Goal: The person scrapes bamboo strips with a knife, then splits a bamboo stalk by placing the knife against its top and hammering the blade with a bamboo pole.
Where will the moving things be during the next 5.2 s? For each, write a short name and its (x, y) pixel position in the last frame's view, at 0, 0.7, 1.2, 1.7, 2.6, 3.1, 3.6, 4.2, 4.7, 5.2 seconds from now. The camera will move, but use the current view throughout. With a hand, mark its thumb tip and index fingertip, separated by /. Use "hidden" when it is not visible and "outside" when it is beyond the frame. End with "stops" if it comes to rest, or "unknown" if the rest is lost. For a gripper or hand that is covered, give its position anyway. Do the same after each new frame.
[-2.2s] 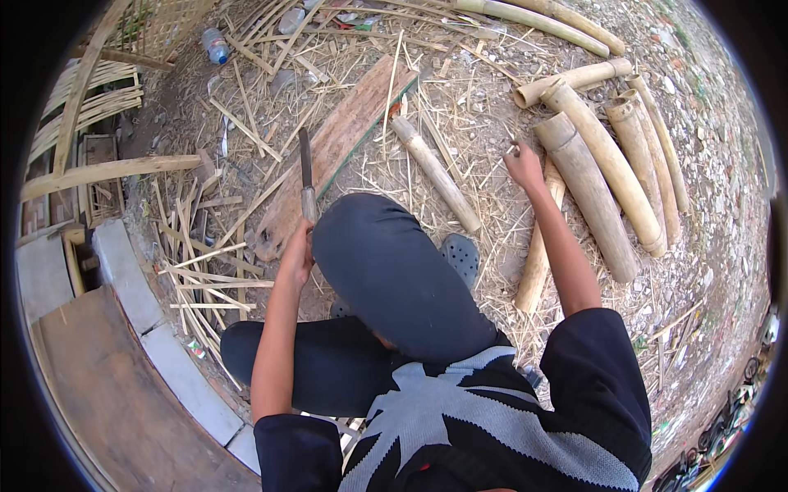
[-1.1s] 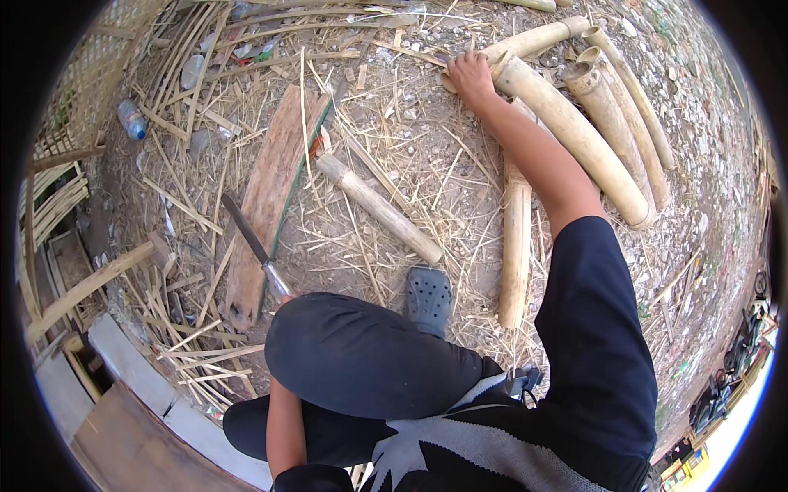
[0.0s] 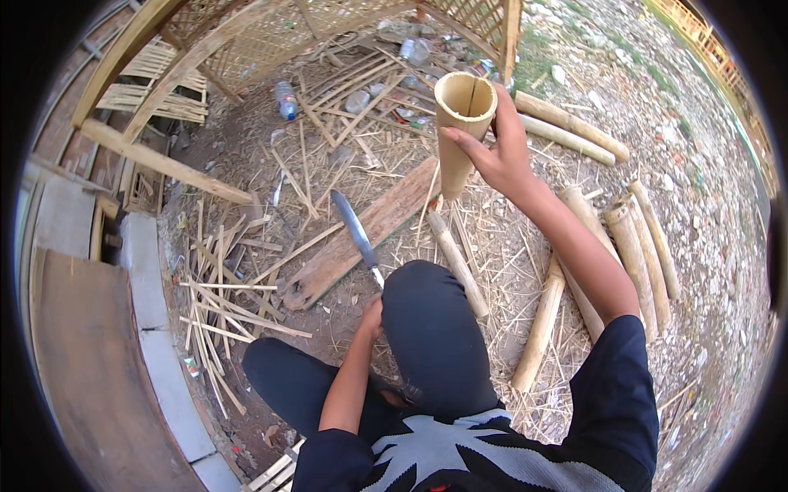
thick hollow bamboo tube: (459, 135) (122, 464) (129, 423) (138, 414) (129, 423) (122, 429) (120, 425) (131, 442) (136, 448) (138, 445)
large knife with shiny metal handle: (362, 241) (355, 299) (355, 299) (355, 299) (336, 276) (348, 272) (327, 262) (274, 205) (225, 248) (222, 247)
left hand: (385, 293)/(391, 294) (133, 383)/(130, 344) (149, 352)/(141, 333) (149, 369)/(140, 350) (147, 369)/(133, 356) (146, 377)/(132, 361) (142, 374)/(123, 358) (147, 385)/(123, 371) (151, 391)/(134, 371) (154, 386)/(137, 370)
right hand: (450, 132)/(470, 84) (134, 384)/(119, 352) (140, 370)/(133, 350) (174, 377)/(169, 348) (263, 359)/(273, 346) (298, 368)/(309, 353) (247, 349)/(259, 353) (174, 430)/(177, 422) (163, 445)/(164, 434) (156, 445)/(164, 437)

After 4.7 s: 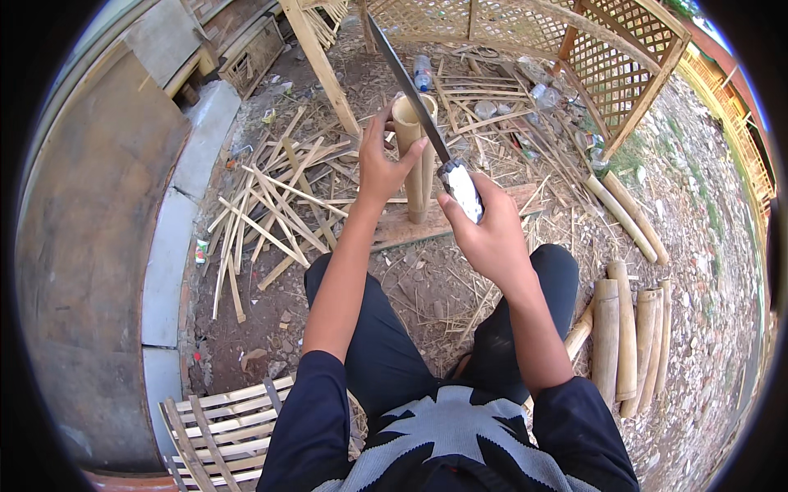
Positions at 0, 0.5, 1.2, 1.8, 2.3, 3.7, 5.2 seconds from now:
thick hollow bamboo tube: (417, 160) (419, 160) (437, 173) (472, 167) (484, 153) (516, 115) (563, 132)
large knife with shiny metal handle: (428, 125) (429, 123) (437, 125) (427, 109) (432, 114) (403, 130) (380, 113)
short pale bamboo pole: (517, 254) (517, 254) (517, 254) (517, 254) (517, 254) (517, 254) (571, 202)
left hand: (427, 143)/(398, 110) (424, 143)/(402, 114) (448, 148)/(418, 124) (435, 149)/(432, 137) (483, 187)/(525, 193) (491, 134)/(522, 149) (557, 143)/(563, 149)
right hand: (447, 200)/(458, 189) (447, 190)/(456, 192) (472, 197)/(484, 185) (491, 180)/(500, 197) (495, 176)/(509, 193) (549, 271)/(560, 275) (573, 228)/(581, 227)

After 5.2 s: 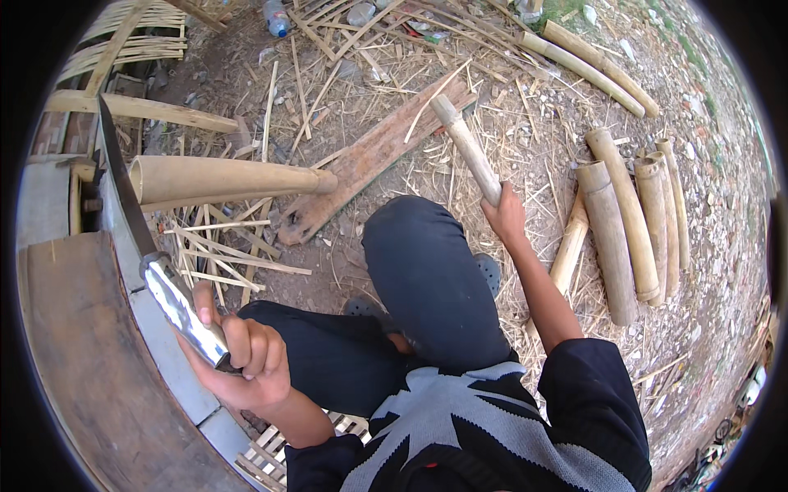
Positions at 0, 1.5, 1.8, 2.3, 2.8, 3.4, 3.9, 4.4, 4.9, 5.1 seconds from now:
thick hollow bamboo tube: (228, 180) (88, 435) (97, 460) outside outside outside outside outside (129, 491) hidden
large knife with shiny metal handle: (144, 240) (90, 436) (95, 458) hidden hidden outside hidden hidden hidden hidden
short pale bamboo pole: (469, 150) (67, 218) (54, 253) (49, 335) hidden hidden hidden hidden hidden hidden
left hand: (179, 322)/(201, 316) (122, 459)/(147, 482) (125, 474)/outside outside outside outside outside outside outside/(146, 489) unknown

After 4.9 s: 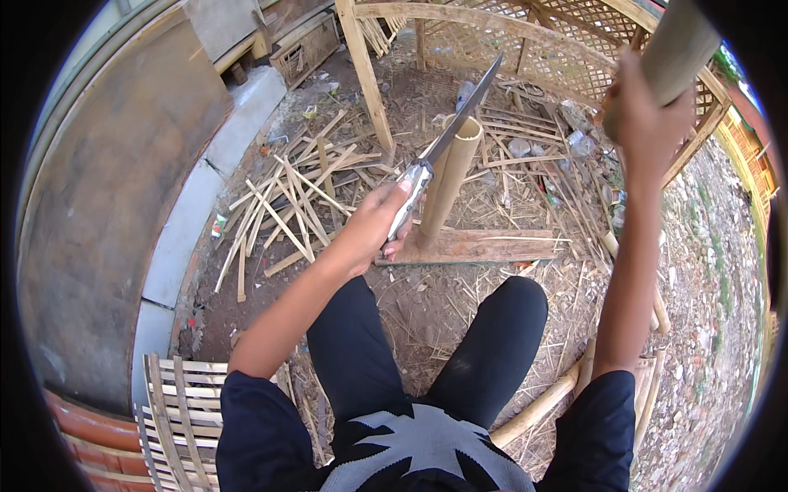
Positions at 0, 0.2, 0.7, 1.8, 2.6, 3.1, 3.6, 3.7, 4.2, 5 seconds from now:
thick hollow bamboo tube: (448, 180) (456, 180) (446, 179) (417, 168) (421, 188) (423, 184) (420, 184) (420, 185) (422, 187) (408, 187)
large knife with shiny metal handle: (440, 146) (448, 145) (436, 144) (404, 142) (408, 175) (411, 176) (408, 180) (407, 179) (407, 181) (392, 186)
short pale bamboo pole: (675, 52) (508, 93) (679, 58) (520, 79) (492, 142) (509, 117) (591, 83) (580, 101) (537, 99) (509, 108)
left hand: (407, 182)/(422, 204) (413, 180)/(425, 205) (398, 175)/(411, 197) (368, 168)/(383, 187) (380, 193)/(388, 211) (390, 199)/(391, 213) (392, 204)/(390, 218) (389, 205)/(387, 217) (378, 216)/(370, 207) (361, 216)/(356, 213)
right hand: (611, 60)/(623, 58) (549, 160)/(559, 137) (633, 64)/(644, 74) (519, 142)/(532, 126) (517, 194)/(523, 177) (512, 174)/(527, 158) (553, 107)/(565, 108) (528, 140)/(540, 136) (517, 132)/(531, 126) (495, 146)/(511, 140)

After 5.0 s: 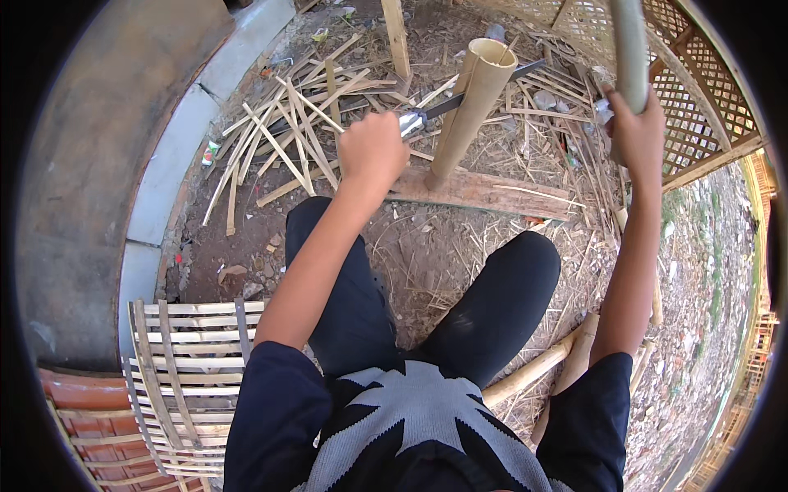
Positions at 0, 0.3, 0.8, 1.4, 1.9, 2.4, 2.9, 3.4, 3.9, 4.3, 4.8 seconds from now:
thick hollow bamboo tube: (468, 112) (456, 113) (468, 113) (471, 114) (474, 116) (444, 127) (451, 122) (442, 124) (439, 125) (446, 124) (420, 123)
large knife with shiny metal handle: (445, 107) (436, 111) (444, 112) (445, 115) (446, 121) (416, 140) (421, 142) (414, 145) (411, 153) (412, 154) (393, 156)
short pale bamboo pole: (629, 52) (519, 93) (654, 85) (674, 111) (689, 64) (535, 93) (505, 136) (673, 98) (563, 73) (630, 152) (669, 67)
left hand: (395, 143)/(388, 138) (395, 144)/(387, 138) (403, 146)/(393, 140) (397, 142)/(396, 141) (403, 145)/(400, 143) (375, 167)/(372, 164) (386, 167)/(386, 166) (375, 161)/(377, 165) (373, 171)/(373, 172) (375, 178)/(375, 177) (357, 171)/(359, 175)
right hand: (605, 90)/(620, 90) (526, 164)/(539, 146) (588, 122)/(600, 122) (612, 111)/(623, 114) (651, 85)/(657, 93) (545, 162)/(559, 150) (502, 197)/(511, 189) (639, 79)/(642, 87) (580, 153)/(593, 144) (559, 154)/(575, 151) (635, 116)/(644, 120)

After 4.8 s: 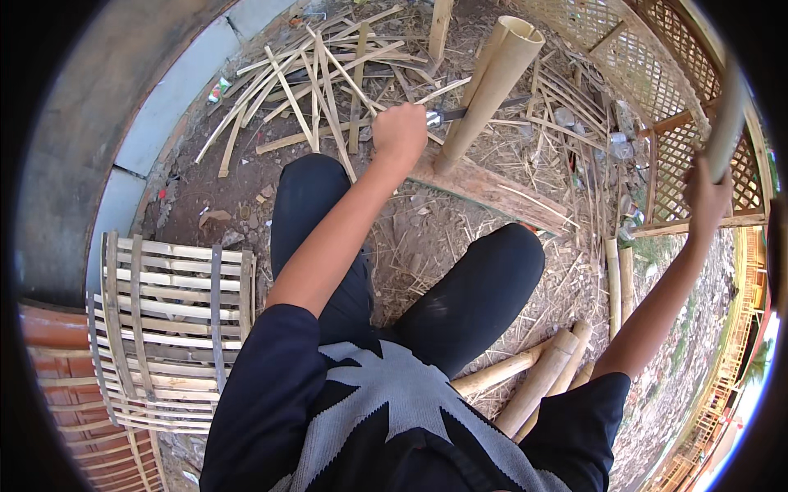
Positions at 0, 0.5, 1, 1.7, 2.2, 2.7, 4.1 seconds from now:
thick hollow bamboo tube: (491, 90) (502, 81) (499, 93) (483, 85) (477, 79) (490, 101) (475, 100)
large knife with shiny metal handle: (454, 114) (461, 104) (447, 126) (442, 117) (436, 117) (425, 141) (422, 151)
short pale bamboo pole: (728, 121) (544, 127) (683, 135) (717, 149) (592, 84) (499, 166) (502, 170)
left hand: (411, 120)/(411, 126) (424, 114)/(425, 115) (412, 139)/(411, 140) (406, 123)/(406, 123) (398, 123)/(399, 124) (398, 146)/(398, 149) (387, 151)/(388, 150)
right hand: (694, 146)/(696, 152) (550, 176)/(558, 173) (628, 125)/(638, 133) (687, 122)/(691, 122) (600, 149)/(610, 144) (485, 208)/(497, 203) (504, 189)/(522, 175)

